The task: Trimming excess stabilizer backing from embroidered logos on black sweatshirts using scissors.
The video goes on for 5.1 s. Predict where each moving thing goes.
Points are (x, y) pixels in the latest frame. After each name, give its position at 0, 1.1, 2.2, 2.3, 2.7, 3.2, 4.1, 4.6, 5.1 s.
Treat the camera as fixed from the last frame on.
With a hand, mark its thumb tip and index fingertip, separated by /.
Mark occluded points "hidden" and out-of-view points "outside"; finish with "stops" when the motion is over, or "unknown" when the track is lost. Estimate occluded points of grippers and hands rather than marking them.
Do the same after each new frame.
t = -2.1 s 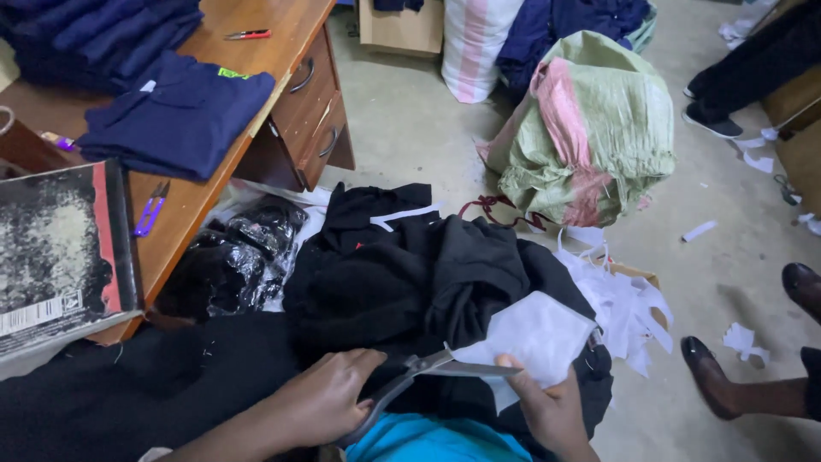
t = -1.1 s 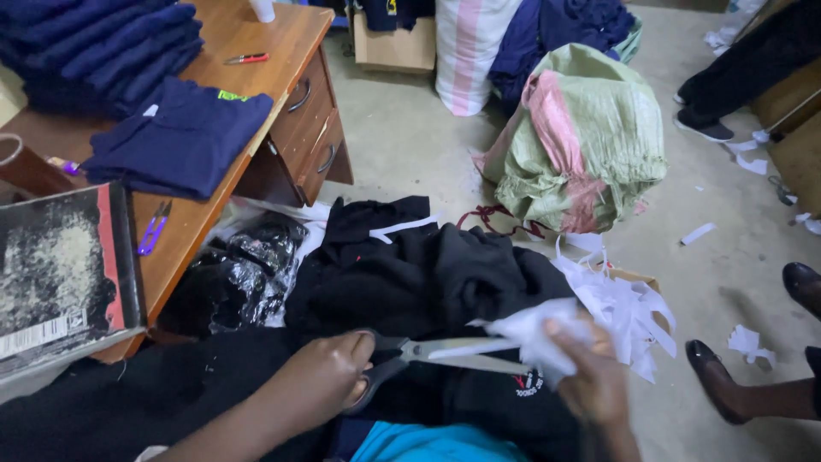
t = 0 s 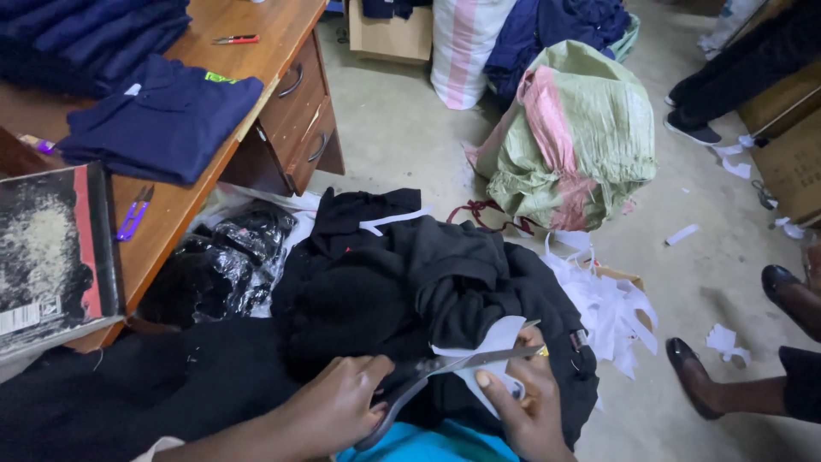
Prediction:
large black-handled scissors: (426, 368) (424, 371) (415, 388) (405, 392) (394, 375) (408, 323) (98, 422) outside (137, 418)
black sweatshirt with embroidered logo: (462, 314) (458, 326) (453, 314) (454, 318) (442, 320) (464, 317) (444, 305) stops
white stabilizer offcut: (494, 362) hidden (514, 368) (507, 370) (492, 365) (450, 377) (522, 323) (543, 308) hidden
left hand: (382, 407)/(387, 382) (393, 418)/(392, 407) (387, 437)/(393, 409) (372, 441)/(379, 419) (361, 427)/(364, 403) (402, 364)/(396, 330) unknown
right hand: (479, 383)/(478, 364) (564, 372)/(533, 341) (499, 313)/(491, 305) (497, 310)/(490, 309) (488, 320)/(479, 325) (450, 356)/(434, 334) unknown

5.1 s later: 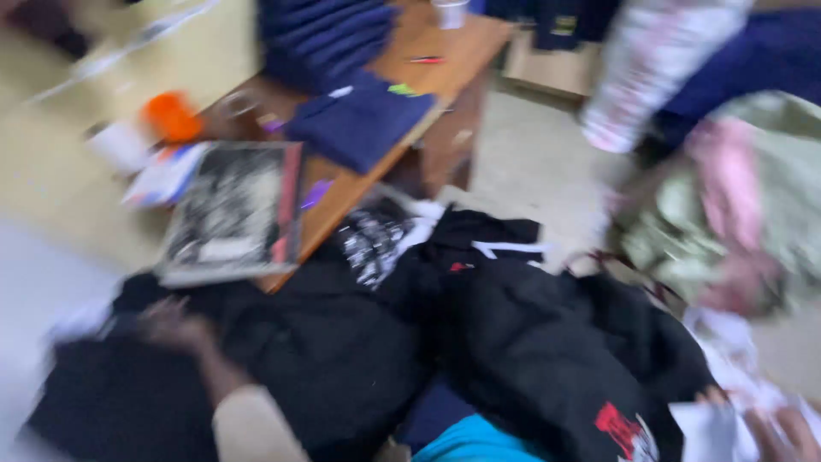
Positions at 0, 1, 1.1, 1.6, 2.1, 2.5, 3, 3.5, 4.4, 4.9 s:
large black-handled scissors: (287, 344) (613, 390) (595, 367) (543, 318) (559, 314) (552, 308) (530, 269) (545, 321) (614, 369) (513, 437)
black sweatshirt with embroidered logo: (564, 359) (653, 392) (660, 393) (650, 397) (634, 379) (631, 383) (629, 393) (602, 382) (632, 381) (632, 377)
white backing sheet with red stitching: hidden hidden hidden (608, 451) (576, 434) (575, 448) (635, 417) (676, 389) (655, 400) (678, 392)
left hand: (243, 293)/(221, 284) (609, 457)/(598, 425) (599, 435)/(589, 403) (552, 384)/(572, 340) (569, 369)/(549, 333) (563, 366)/(557, 342) (542, 320)/(529, 296) (568, 374)/(564, 352) (603, 421)/(605, 384) (483, 430)/(477, 434)

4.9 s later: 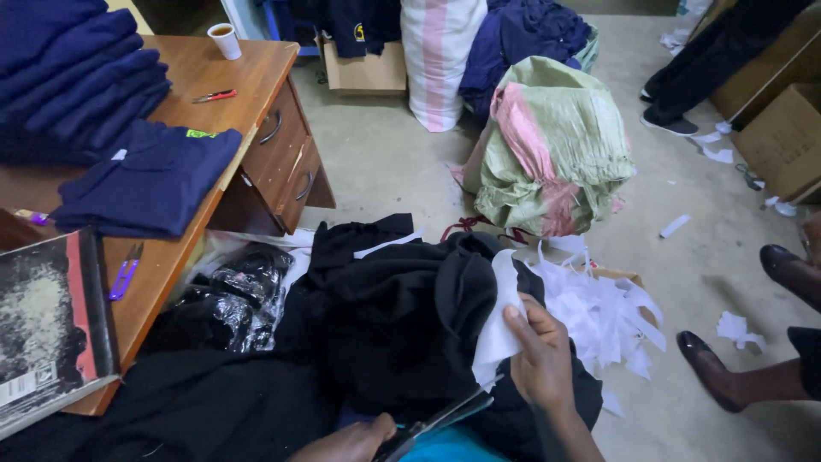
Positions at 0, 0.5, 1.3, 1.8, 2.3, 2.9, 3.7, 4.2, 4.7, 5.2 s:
large black-handled scissors: (417, 430) (429, 387) (427, 379) (430, 370) (390, 366) (414, 388) (400, 304) (508, 340) (435, 325) (475, 324)
black sweatshirt with embroidered logo: (455, 327) (447, 326) (432, 325) (427, 324) (429, 323) (430, 327) (444, 341) (463, 321) (461, 330) (455, 330)
white backing sheet with red stitching: (498, 321) (486, 339) (471, 340) (465, 341) (460, 353) (482, 352) (473, 354) (491, 398) (513, 336) (523, 340)
left hand: (387, 441)/(386, 447) (404, 447)/(400, 420) (403, 435)/(398, 415) (412, 420)/(400, 412) (343, 404)/(341, 386) (373, 435)/(372, 416) (386, 359)/(372, 336) (479, 372)/(475, 341) (461, 378)/(458, 350) (483, 382)/(480, 357)
right hand: (508, 314)/(492, 305) (486, 342)/(474, 344) (470, 356)/(466, 334) (464, 362)/(467, 357) (512, 315)/(472, 312) (483, 374)/(474, 364) (503, 349)/(490, 370) (531, 333)/(488, 371) (503, 353)/(494, 365) (510, 359)/(504, 367)

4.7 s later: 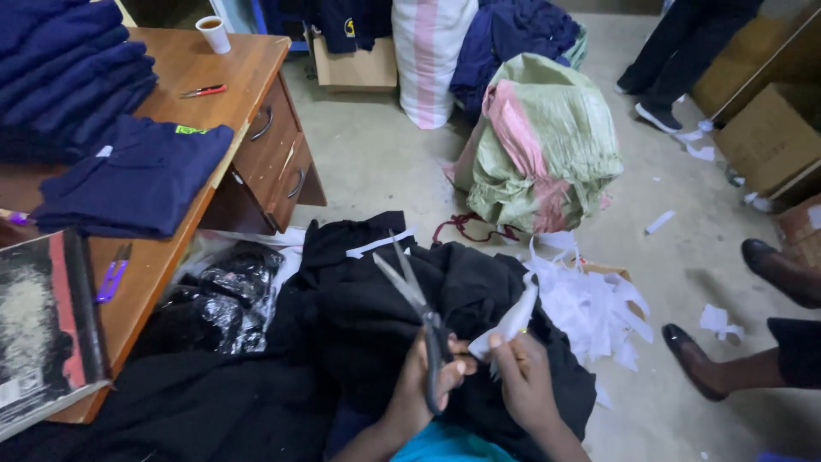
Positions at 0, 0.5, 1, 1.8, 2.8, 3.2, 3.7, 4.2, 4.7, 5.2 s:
large black-handled scissors: (430, 317) (471, 314) (444, 400) (476, 370) (408, 406) (411, 401) (436, 391) (422, 385) (469, 345) (432, 309)
black sweatshirt with embroidered logo: (455, 321) (450, 320) (453, 311) (437, 313) (438, 316) (440, 318) (430, 317) (434, 322) (443, 327) (440, 332)
white backing sheet with red stitching: (508, 325) (517, 328) (533, 320) (513, 334) (520, 373) (520, 376) (492, 383) (507, 368) (515, 339) (476, 344)
left hand: (458, 368)/(453, 340) (480, 372)/(476, 346) (405, 433)/(409, 419) (448, 415)/(442, 397) (361, 437)/(369, 404) (368, 435)/(365, 412) (391, 431)/(390, 406) (376, 419)/(375, 396) (486, 407)/(472, 379) (451, 357)/(436, 337)
right hand: (498, 342)/(489, 354) (505, 347)/(499, 355) (542, 326)/(523, 312) (506, 360)/(487, 361) (510, 385)/(507, 366) (515, 389)/(514, 366) (489, 406)/(492, 399) (528, 386)/(522, 363) (573, 366)/(568, 345) (529, 398)/(510, 358)

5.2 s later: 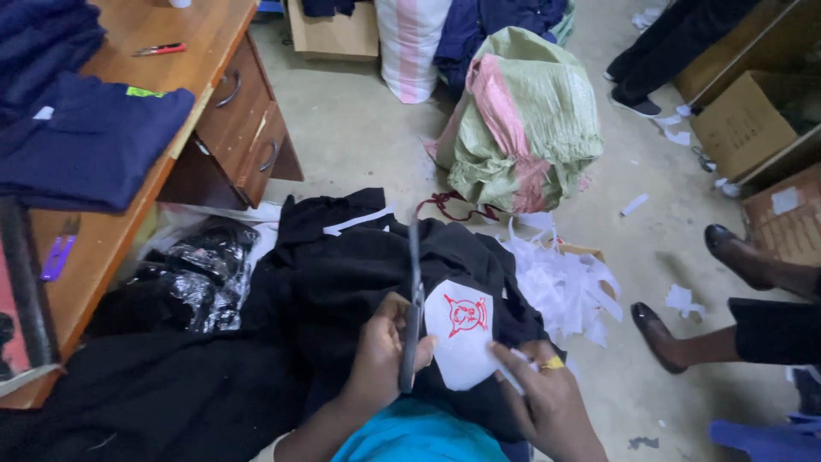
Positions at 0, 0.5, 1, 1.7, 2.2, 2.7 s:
large black-handled scissors: (416, 298) (409, 279) (430, 367) (410, 352) (405, 331) (344, 275)
black sweatshirt with embroidered logo: (423, 321) (411, 325) (422, 312) (408, 317) (401, 319) (400, 318)
white backing sheet with red stitching: (459, 334) (450, 334) (484, 289) (442, 298) (432, 321) (404, 310)
left hand: (433, 346)/(419, 326) (420, 336)/(407, 317) (412, 422)/(408, 390) (399, 418)/(391, 397) (406, 391)/(390, 378) (376, 308)/(355, 278)
right hand: (510, 388)/(493, 349) (472, 376)/(468, 351) (509, 284)/(490, 269) (450, 308)/(442, 288) (441, 338)/(432, 316) (429, 334)/(415, 296)

